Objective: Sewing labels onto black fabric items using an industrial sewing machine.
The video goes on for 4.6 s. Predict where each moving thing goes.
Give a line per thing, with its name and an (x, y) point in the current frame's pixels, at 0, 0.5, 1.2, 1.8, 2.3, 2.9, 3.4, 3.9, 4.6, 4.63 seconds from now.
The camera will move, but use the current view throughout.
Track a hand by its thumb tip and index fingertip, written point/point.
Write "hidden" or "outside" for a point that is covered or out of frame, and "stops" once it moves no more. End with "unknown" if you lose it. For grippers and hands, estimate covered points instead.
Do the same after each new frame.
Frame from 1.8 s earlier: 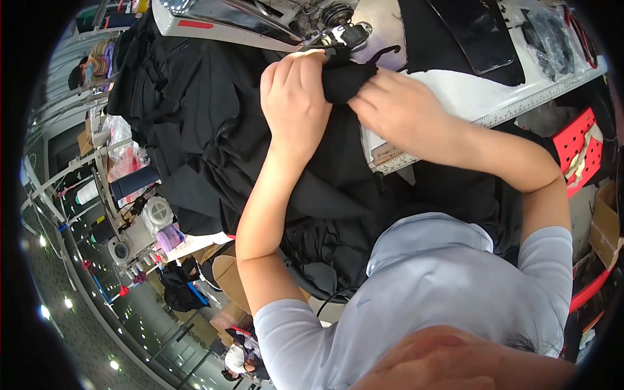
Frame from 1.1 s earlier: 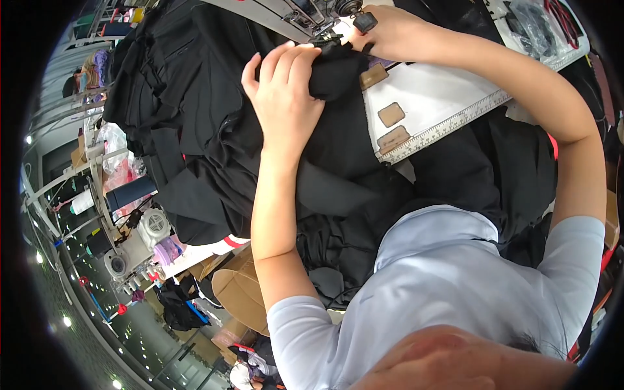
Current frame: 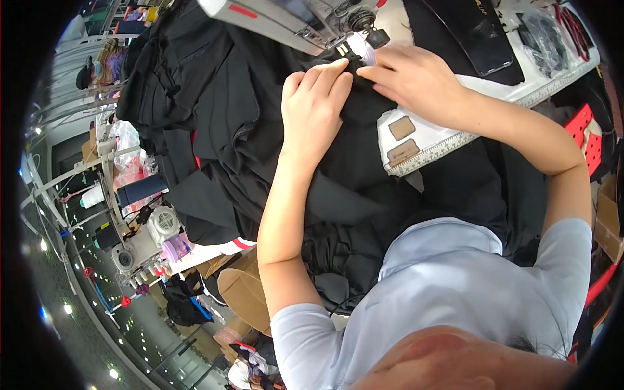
black fabric jacket: (258, 122) (259, 124) (277, 125) (274, 128) (274, 129) (261, 125) (272, 129) (274, 126) (291, 167) (292, 171)
left hand: (329, 96)/(347, 75) (335, 95)/(344, 70) (352, 91)/(358, 79) (347, 88)/(350, 75) (345, 86)/(347, 75) (328, 88)/(322, 57) (340, 96)/(348, 79) (349, 89)/(350, 80) (273, 130)/(289, 101) (286, 135)/(305, 105)
right hand: (382, 87)/(367, 73) (376, 112)/(373, 92) (383, 72)/(357, 59) (388, 79)/(381, 66) (382, 69)/(370, 57) (378, 71)/(370, 62) (381, 73)/(360, 58) (381, 73)/(376, 60) (345, 193)/(344, 172) (338, 205)/(337, 187)

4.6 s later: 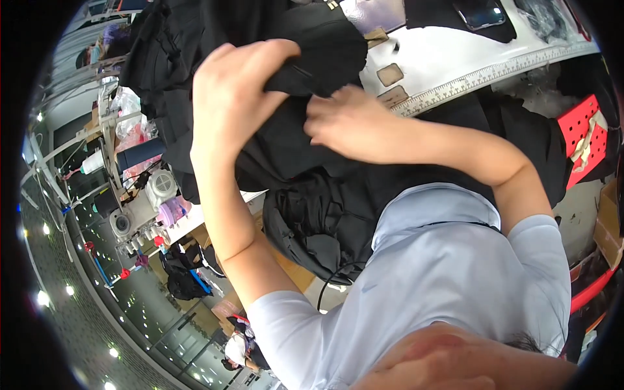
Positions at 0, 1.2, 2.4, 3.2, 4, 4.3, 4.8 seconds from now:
black fabric jacket: (278, 117) (273, 113) (250, 104) (268, 101) (275, 97) (269, 92) (253, 85)
left hand: (272, 82)/(289, 51) (335, 117)/(350, 89) (296, 55)/(290, 31) (327, 83)/(347, 60) (330, 80)/(349, 60) (327, 68)/(345, 51) (313, 70)/(341, 44)
right hand: (324, 155)/(324, 137) (407, 141)/(390, 129) (386, 129)/(376, 124) (394, 127)/(378, 116) (399, 122)/(383, 112) (394, 107)/(380, 98) (393, 88)/(379, 77)

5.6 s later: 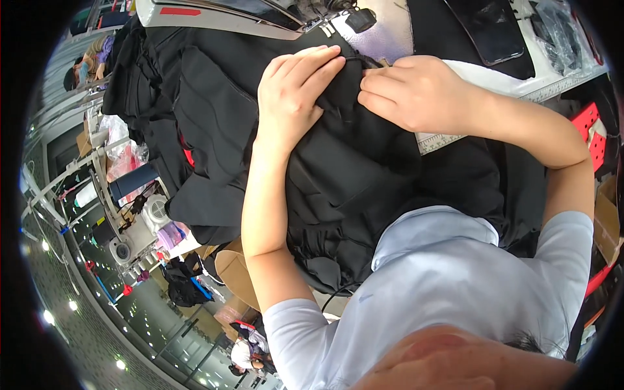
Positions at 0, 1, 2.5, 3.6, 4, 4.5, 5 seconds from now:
black fabric jacket: (249, 122) (244, 124) (239, 106) (239, 117) (233, 113) (232, 110) (230, 107)
left hand: (312, 86)/(340, 59) (322, 99)/(333, 62) (314, 68)/(326, 44) (318, 72)/(325, 49) (321, 55)/(314, 37) (318, 49)/(298, 47) (314, 50)/(299, 43)
right hand: (388, 101)/(372, 93) (385, 96)/(363, 82) (383, 79)/(373, 70) (384, 84)/(362, 67) (377, 78)/(369, 65) (369, 81)/(371, 70) (369, 79)/(369, 69)

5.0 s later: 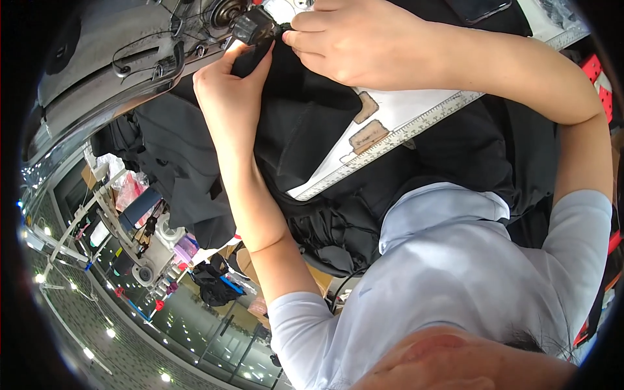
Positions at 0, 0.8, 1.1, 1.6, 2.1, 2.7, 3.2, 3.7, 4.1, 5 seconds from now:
black fabric jacket: (195, 136) (207, 134) (207, 135) (207, 137) (216, 129) (216, 125) (213, 125) (211, 135) (199, 140) (235, 111)
left hand: (268, 49)/(251, 46) (273, 45)/(255, 41) (274, 45)/(258, 36) (275, 46)/(262, 38) (292, 66)/(286, 41) (287, 58)/(279, 41) (281, 56)/(274, 39) (244, 196)/(218, 183) (111, 149)/(94, 142) (195, 172)/(173, 161)
right hand: (332, 68)/(330, 56) (348, 59)/(314, 48) (342, 68)/(339, 55) (344, 77)/(341, 65) (360, 64)/(327, 60) (350, 47)/(325, 49) (340, 43)/(315, 43) (247, 105)/(269, 73) (311, 127)/(298, 115) (380, 169)/(365, 168)

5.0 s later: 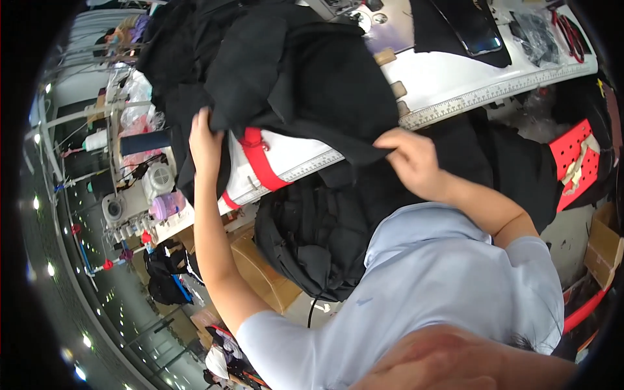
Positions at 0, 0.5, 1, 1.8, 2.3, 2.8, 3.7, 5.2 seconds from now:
black fabric jacket: (288, 78) (281, 86) (289, 77) (278, 66) (273, 72) (276, 73) (281, 62) (282, 71)
left hand: (216, 127)/(204, 106) (269, 21)/(255, 2) (285, 23)/(282, 10) (318, 77)/(322, 62) (338, 66)/(342, 61) (341, 63)/(344, 57) (312, 89)/(313, 61) (313, 101)/(302, 71)
right hand: (389, 157)/(378, 149) (370, 170)/(366, 162) (376, 159)/(370, 155) (386, 149)/(382, 142) (396, 139)/(390, 128) (395, 130)/(390, 124) (388, 150)/(384, 142) (353, 160)/(357, 146)

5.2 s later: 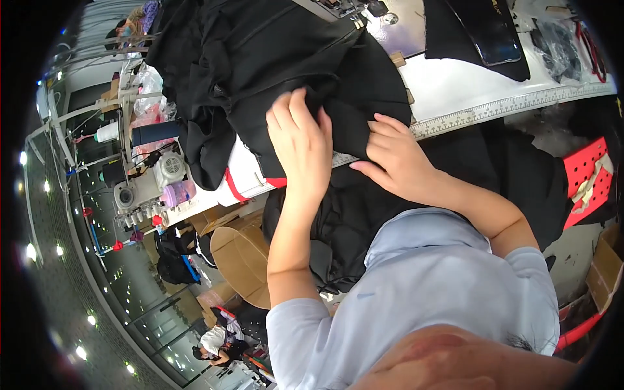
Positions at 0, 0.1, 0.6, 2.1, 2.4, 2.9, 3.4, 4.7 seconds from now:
black fabric jacket: (288, 73) (285, 77) (285, 86) (288, 81) (299, 83) (298, 88) (299, 89) (292, 84)
left hand: (319, 104)/(308, 74) (285, 130)/(282, 104) (357, 142)/(336, 130) (358, 103)/(365, 89) (356, 114)/(374, 98) (365, 120)/(378, 100) (382, 117)/(389, 96) (378, 102)/(384, 79)
right hand: (356, 166)/(361, 152) (340, 145)/(351, 135) (376, 188)/(364, 173) (376, 157)/(359, 142) (378, 157)/(363, 143) (381, 159)/(367, 145) (404, 151)/(394, 140) (397, 64)/(378, 49)

